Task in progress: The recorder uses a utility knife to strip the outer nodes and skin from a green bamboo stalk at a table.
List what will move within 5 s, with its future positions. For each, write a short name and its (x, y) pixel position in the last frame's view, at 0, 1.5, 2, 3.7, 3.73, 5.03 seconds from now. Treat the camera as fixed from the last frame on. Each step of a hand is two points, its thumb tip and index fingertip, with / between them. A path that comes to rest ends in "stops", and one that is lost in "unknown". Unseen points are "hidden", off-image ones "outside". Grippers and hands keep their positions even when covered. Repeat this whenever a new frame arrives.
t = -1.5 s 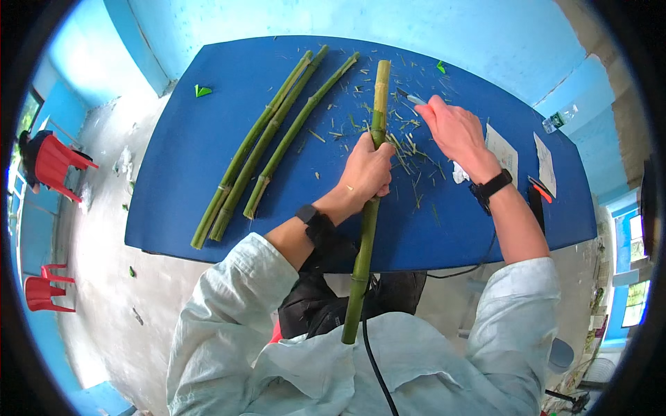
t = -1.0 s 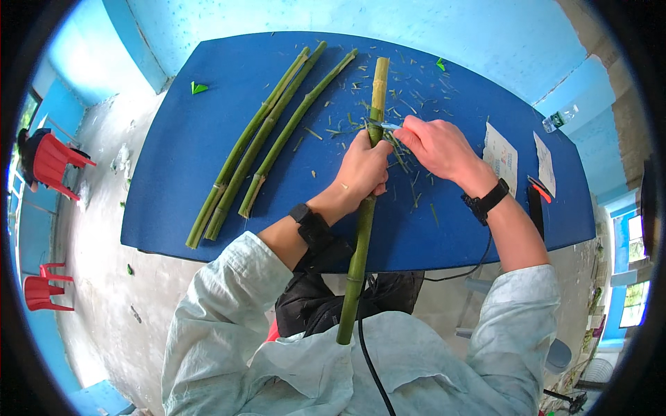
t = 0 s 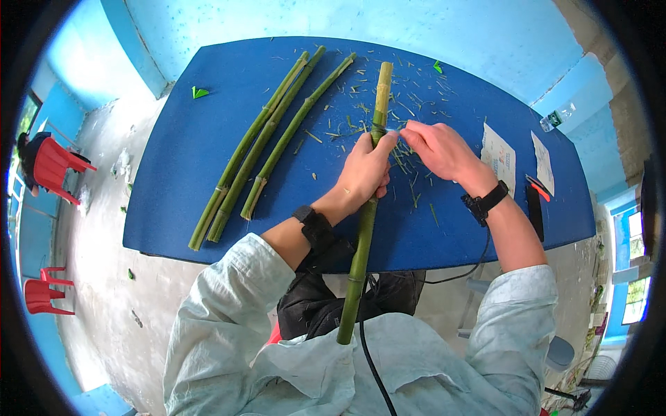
left hand: (392, 134)/(385, 152) (396, 134)/(388, 157) (400, 139)/(392, 159) (399, 140)/(382, 166) (399, 140)/(382, 166) (389, 129)/(382, 158)
right hand: (401, 133)/(411, 141) (404, 143)/(406, 151) (406, 142)/(412, 151) (404, 149)/(409, 150) (404, 149)/(409, 149) (398, 142)/(402, 135)

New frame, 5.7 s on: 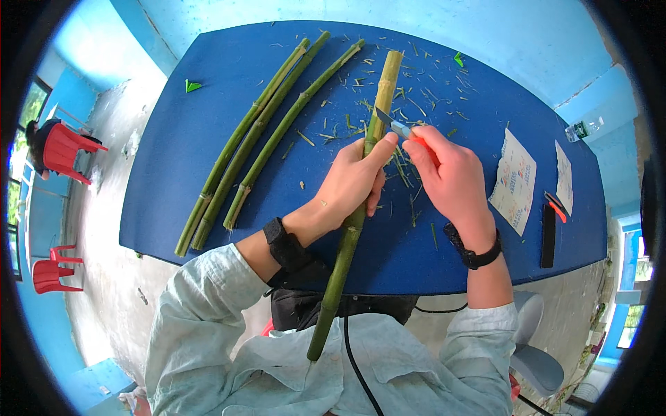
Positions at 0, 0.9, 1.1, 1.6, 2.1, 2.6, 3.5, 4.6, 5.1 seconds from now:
orange and blue utility knife: (412, 136) (407, 153) (405, 150) (404, 142) (408, 140) (403, 138) (427, 125) (412, 152) (412, 150)
left hand: (393, 131)/(379, 167) (394, 139)/(380, 173) (395, 138)/(382, 172) (389, 128)/(383, 162) (395, 139)/(379, 172) (390, 128)/(378, 162) (391, 144)/(380, 160) (386, 145)/(388, 156) (400, 143)/(389, 162)
right hand: (405, 145)/(412, 138) (398, 159)/(409, 157) (400, 154)/(409, 149) (395, 149)/(404, 138) (404, 150)/(409, 135) (398, 147)/(404, 128) (422, 131)/(415, 126) (406, 159)/(409, 148) (407, 159)/(408, 153)

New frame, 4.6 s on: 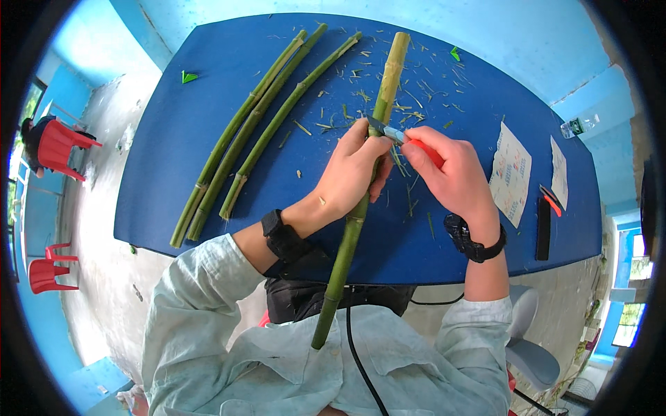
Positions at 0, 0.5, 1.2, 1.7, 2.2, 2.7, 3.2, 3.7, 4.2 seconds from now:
orange and blue utility knife: (410, 141) (409, 140) (403, 140) (405, 135) (420, 114) (411, 134) (411, 139) (414, 142) (408, 138)
left hand: (384, 135)/(386, 146) (398, 132)/(387, 152) (387, 129)/(382, 152) (391, 122)/(383, 154) (380, 124)/(384, 151) (387, 128)/(386, 140) (392, 138)/(381, 144) (396, 129)/(385, 153) (391, 127)/(383, 154)
right hand: (403, 148)/(406, 138) (404, 148)/(405, 143) (395, 148)/(401, 129) (395, 141)/(404, 128) (412, 124)/(421, 110) (406, 140)/(408, 128) (404, 146)/(406, 135) (405, 149)/(407, 137) (399, 146)/(406, 127)

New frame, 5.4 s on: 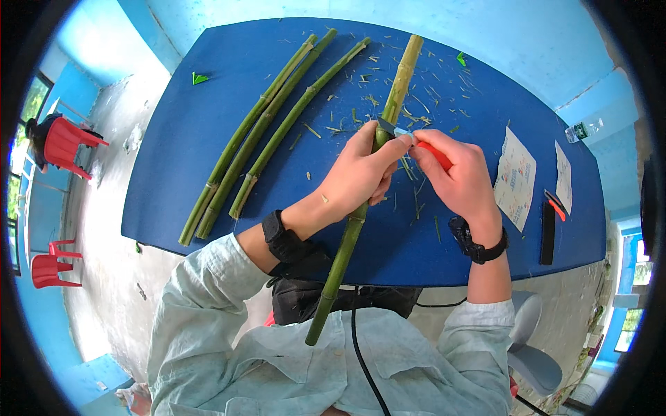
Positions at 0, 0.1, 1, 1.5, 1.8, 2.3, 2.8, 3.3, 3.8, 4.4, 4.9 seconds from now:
orange and blue utility knife: (419, 144) (421, 144) (414, 138) (426, 129) (415, 143) (414, 145) (410, 141) (409, 137) (420, 137) (418, 145) (413, 140)
left hand: (408, 136)/(391, 151) (409, 139)/(391, 154) (399, 126)/(390, 157) (395, 138)/(383, 152) (398, 147)/(386, 148) (396, 130)/(386, 155) (392, 126)/(385, 158) (393, 124)/(383, 160) (398, 131)/(389, 152) (405, 135)/(395, 156) (397, 131)/(389, 155)
right hand: (412, 150)/(413, 138) (412, 151)/(413, 139) (404, 144)/(412, 126) (416, 136)/(422, 123) (408, 151)/(413, 139) (404, 153)/(408, 139) (401, 148)/(409, 131) (402, 142)/(409, 128) (412, 144)/(418, 132) (410, 151)/(411, 143) (402, 149)/(409, 135)

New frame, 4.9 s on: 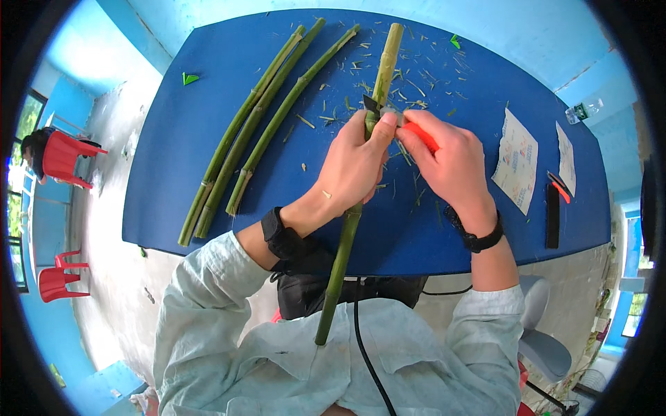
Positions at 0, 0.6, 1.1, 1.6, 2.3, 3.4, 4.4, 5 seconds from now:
orange and blue utility knife: (408, 125) (423, 104) (409, 124) (408, 123) (404, 118) (400, 118) (408, 125) (402, 126)
left hand: (391, 116)/(385, 141) (401, 123)/(387, 156) (385, 117)/(383, 137) (381, 117)/(376, 141) (379, 111)/(380, 143) (381, 110)/(379, 144) (384, 124)/(381, 138) (389, 117)/(382, 139)
right hand: (396, 135)/(403, 120) (411, 115)/(421, 106) (402, 133)/(406, 124) (396, 131)/(406, 123) (394, 125)/(407, 124) (396, 127)/(401, 110) (403, 135)/(404, 122) (397, 135)/(401, 116)

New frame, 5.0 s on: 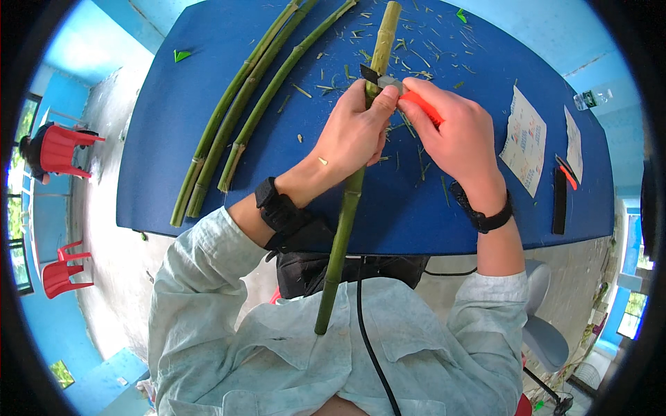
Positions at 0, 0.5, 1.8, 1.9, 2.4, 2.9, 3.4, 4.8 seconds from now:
orange and blue utility knife: (408, 95) (421, 75) (426, 78) (423, 79) (411, 91) (415, 90) (448, 59) (412, 97)
left hand: (394, 85)/(386, 108) (396, 84)/(388, 114) (393, 90)/(384, 118) (390, 87)/(383, 116) (386, 84)/(381, 113) (386, 100)/(375, 107) (389, 108)/(378, 118) (390, 89)/(390, 106)
right hand: (402, 103)/(406, 84) (412, 87)/(417, 73) (415, 88)/(420, 75) (415, 90)/(419, 76) (404, 98)/(410, 84) (407, 101)/(412, 85) (440, 66)/(447, 55) (407, 102)/(419, 109)

